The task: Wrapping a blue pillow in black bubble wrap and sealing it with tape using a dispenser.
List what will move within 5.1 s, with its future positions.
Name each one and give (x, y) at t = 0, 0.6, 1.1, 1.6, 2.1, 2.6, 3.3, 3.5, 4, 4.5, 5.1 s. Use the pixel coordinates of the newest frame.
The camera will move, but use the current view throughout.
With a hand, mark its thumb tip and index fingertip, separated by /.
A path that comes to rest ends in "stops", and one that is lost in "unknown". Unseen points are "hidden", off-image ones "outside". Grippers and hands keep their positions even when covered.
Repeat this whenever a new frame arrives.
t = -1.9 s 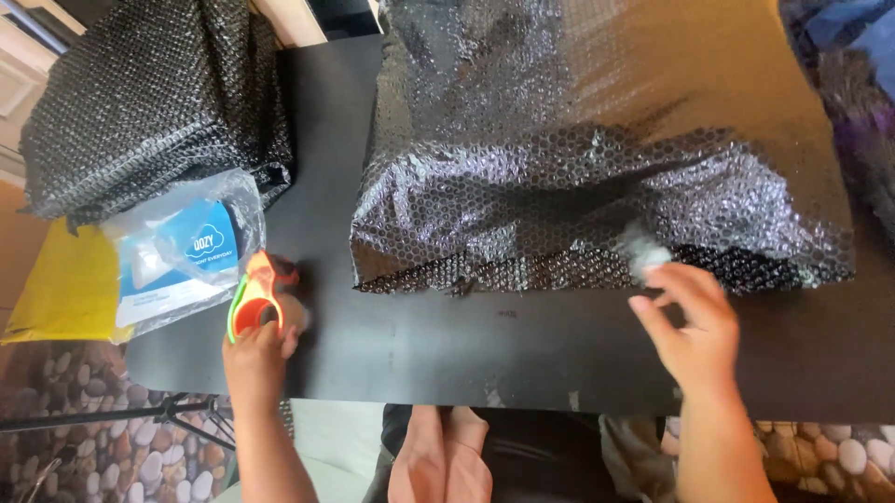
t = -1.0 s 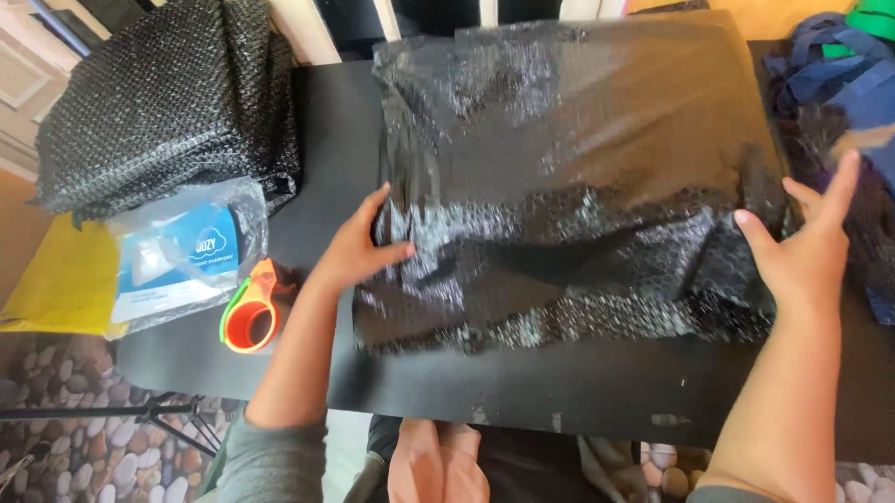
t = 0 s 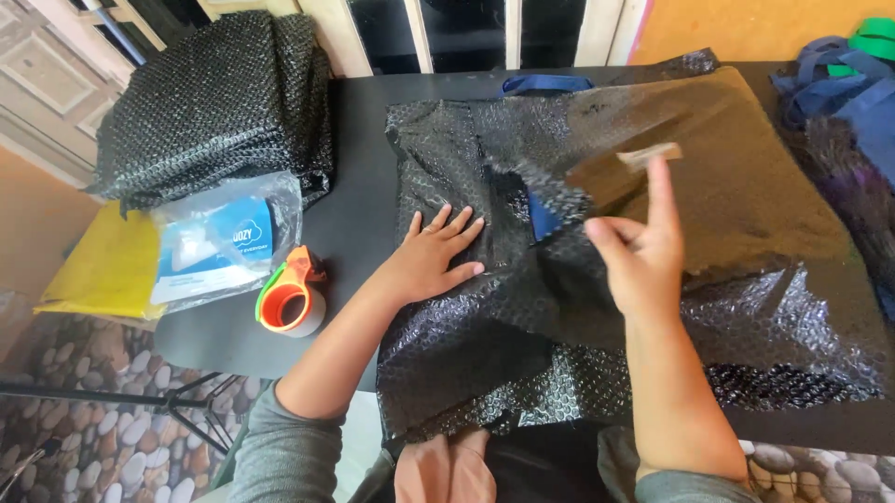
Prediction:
blue pillow wrapped in black bubble wrap: (608, 249) (607, 240) (613, 240) (612, 246) (621, 243) (613, 231) (608, 227) (609, 229) (601, 236) (604, 248) (617, 248)
piece of clear tape: (650, 155) (529, 201) (628, 172) (528, 195) (562, 150) (476, 31) hidden hidden hidden (642, 161) (619, 163)
left hand: (483, 269)/(484, 222) (478, 258)/(482, 236) (475, 196)/(474, 185) (409, 178)/(429, 171) (512, 250)/(521, 216) (510, 255)/(516, 228) (528, 306)/(542, 235) (536, 310)/(544, 246) (549, 283)/(551, 248) (529, 227)/(523, 186) (489, 184)/(486, 168)
right hand: (589, 225)/(657, 163) (497, 274)/(528, 220) (546, 249)/(635, 183) (484, 302)/(517, 215) (550, 247)/(571, 142) (421, 102)/(472, 26) (511, 101)/(566, 29) (512, 109)/(564, 35) (511, 105)/(537, 65) (575, 254)/(629, 176) (561, 262)/(613, 181)

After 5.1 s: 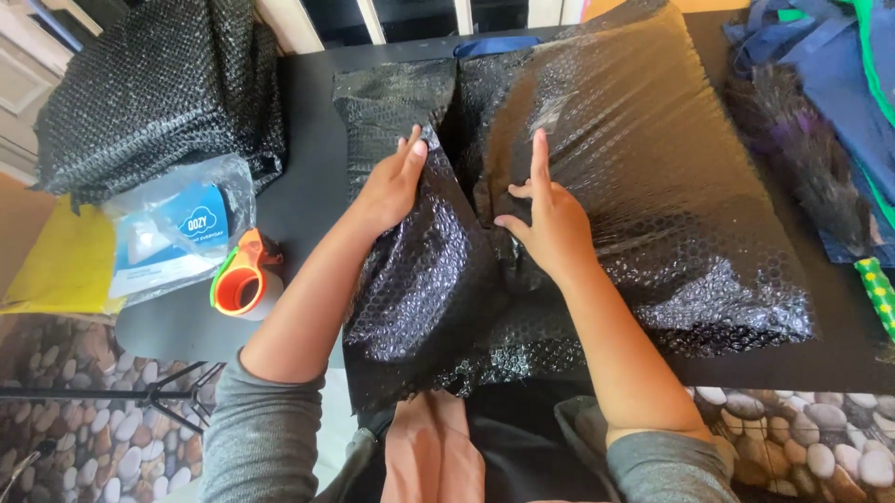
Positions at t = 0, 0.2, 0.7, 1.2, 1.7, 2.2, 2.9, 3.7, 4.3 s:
blue pillow wrapped in black bubble wrap: (559, 207) (562, 204) (558, 206) (557, 205) (548, 198) (545, 201) (539, 203) (522, 172) (504, 144)
piece of clear tape: (545, 117) (546, 120) (529, 118) (474, 112) (478, 135) (466, 108) stops
left hand: (421, 148)/(423, 133) (449, 158)/(449, 140) (484, 200)/(488, 177) (484, 200)/(488, 178) (483, 200)/(488, 179) (481, 196)/(486, 164) (510, 167)/(498, 125) (417, 270)/(438, 238) (472, 252)/(465, 216)
right hand: (502, 224)/(542, 137) (497, 224)/(534, 134) (496, 225)/(522, 130) (481, 105)/(494, 102) (482, 140)/(500, 127) (475, 115)/(491, 104) (655, 257)/(717, 201) (636, 235)/(698, 184) (528, 238)/(532, 217)

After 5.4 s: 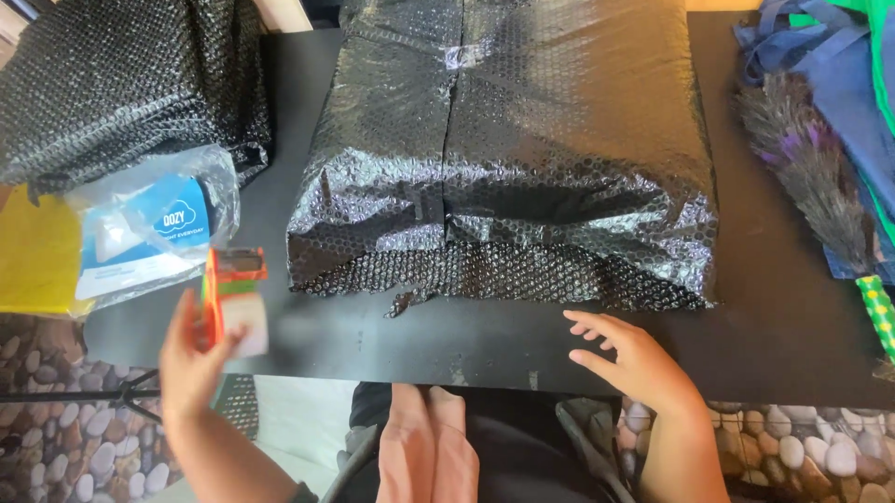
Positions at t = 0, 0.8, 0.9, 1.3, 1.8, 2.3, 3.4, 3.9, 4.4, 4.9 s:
orange and green tape dispenser: (234, 302) (490, 392) (489, 392) (479, 379) (489, 392) (492, 403) (570, 427) (573, 389) (543, 334) (513, 362)
piece of clear tape: hidden hidden hidden hidden hidden (550, 360) (718, 400) outside outside outside
left hand: (246, 330)/(216, 296) (491, 446)/(474, 361) (491, 446)/(472, 362) (482, 422)/(463, 389) (487, 452)/(466, 442) (480, 455)/(463, 446) (533, 475)/(540, 442) (550, 430)/(530, 410) (536, 385)/(523, 381) (507, 418)/(513, 397)
right hand: (574, 353)/(564, 315) (504, 373)/(506, 329) (504, 366)/(504, 351) (507, 358)/(511, 361) (524, 368)/(535, 369) (562, 351)/(573, 351) (725, 429)/(743, 440) outside outside (559, 339)/(566, 333)

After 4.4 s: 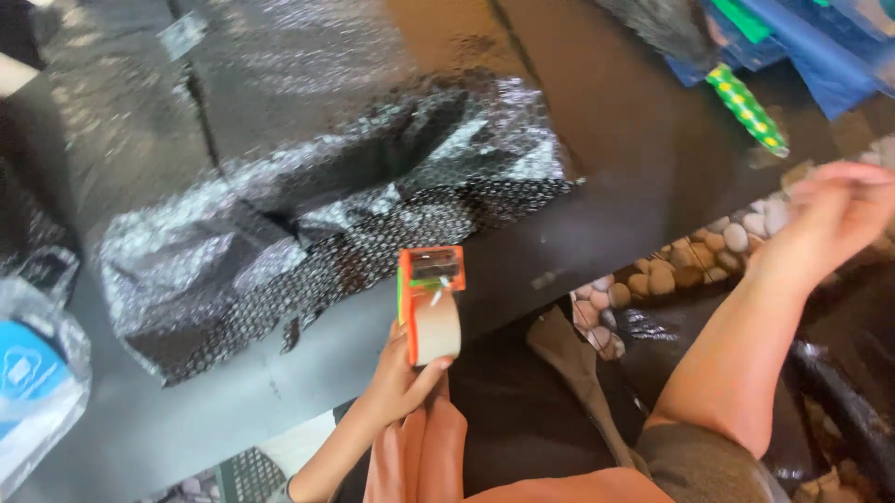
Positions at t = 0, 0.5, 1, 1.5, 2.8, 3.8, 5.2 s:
orange and green tape dispenser: (431, 303) (428, 335) (425, 346) (436, 369) (442, 376) (441, 345) (421, 352)
piece of clear tape: hidden hidden hidden hidden (612, 243) (796, 181) hidden
left hand: (445, 358)/(437, 356) (445, 392)/(444, 366) (439, 400)/(435, 389) (447, 429)/(425, 418) (446, 435)/(443, 401) (439, 396)/(421, 392) (436, 413)/(434, 389)
right hand: (809, 181)/(825, 183) (439, 308)/(440, 302) (443, 340)/(456, 334) (484, 354)/(509, 354) (621, 241)/(640, 251) (772, 198)/(760, 228) (431, 348)/(443, 350)

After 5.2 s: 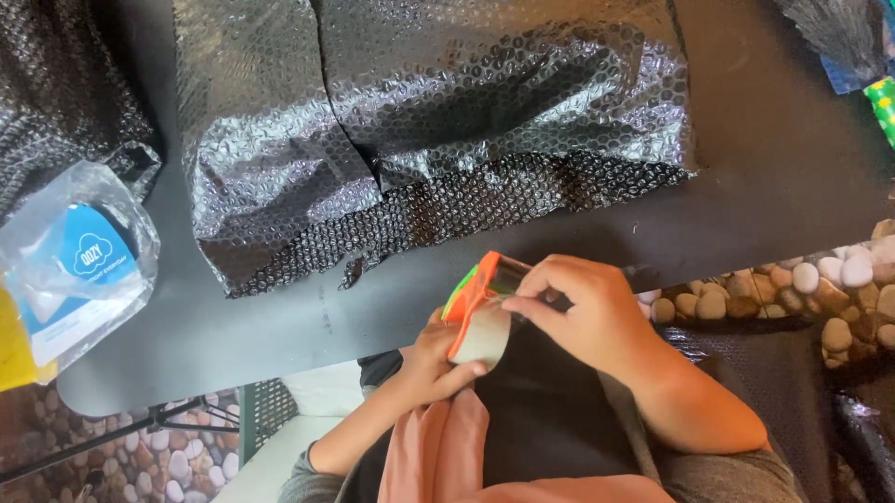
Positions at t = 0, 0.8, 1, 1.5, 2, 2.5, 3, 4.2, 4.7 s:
orange and green tape dispenser: (477, 310) (485, 325) (483, 331) (488, 343) (490, 325) (489, 318) (475, 301) (483, 319) (484, 327)
piece of clear tape: hidden (537, 269) (533, 277) (546, 282) (866, 240) (821, 231) (841, 244) stops
left hand: (483, 372)/(482, 349) (476, 375)/(439, 370) (473, 377)/(442, 371) (478, 399)/(513, 355) (482, 374)/(472, 356) (482, 366)/(461, 355) (480, 359)/(479, 337) (480, 376)/(466, 368) (474, 385)/(442, 372)
right hand: (511, 301)/(525, 304) (547, 257)/(564, 262) (526, 273)/(555, 270) (541, 282)/(572, 288) (862, 235)/(850, 262) (821, 229)/(805, 249) (586, 275)/(606, 237) (553, 325)/(568, 322) (556, 272)/(580, 276)

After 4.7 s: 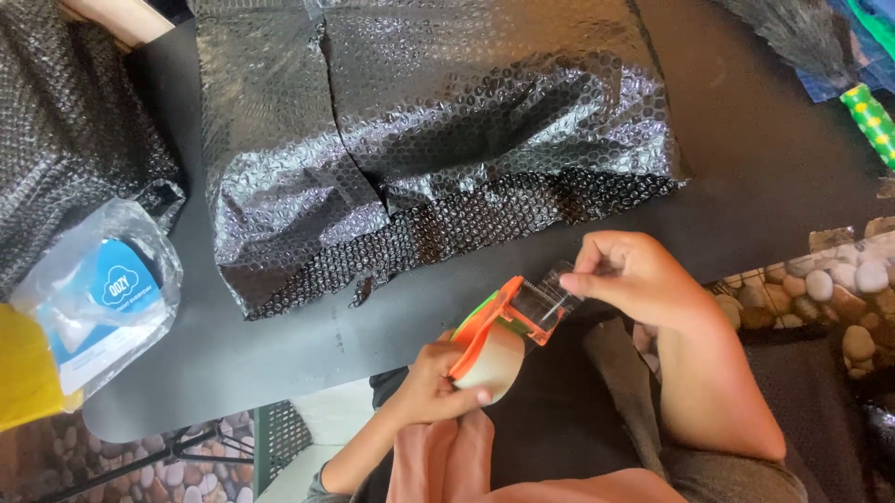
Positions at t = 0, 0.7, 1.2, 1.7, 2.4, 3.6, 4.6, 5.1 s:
orange and green tape dispenser: (496, 338) (501, 357) (488, 351) (504, 335) (496, 320) (485, 336) (508, 369) (506, 354)
piece of clear tape: (557, 288) (548, 321) (686, 265) (766, 251) (783, 263) stops
piece of clear tape: hidden hidden hidden hidden hidden hidden (562, 336) (726, 274)
left hand: (490, 393)/(458, 384) (494, 404)/(471, 391) (487, 405)/(478, 377) (500, 385)/(474, 377) (505, 377)/(496, 365) (496, 398)/(484, 381) (499, 418)/(469, 407) (493, 401)/(491, 380)
right hand: (562, 282)/(585, 286) (536, 305)/(556, 311) (698, 262)/(700, 284) (770, 247)/(771, 272) (583, 297)/(598, 261) (524, 322)/(533, 321) (546, 317)/(570, 314) (715, 288)/(731, 305)

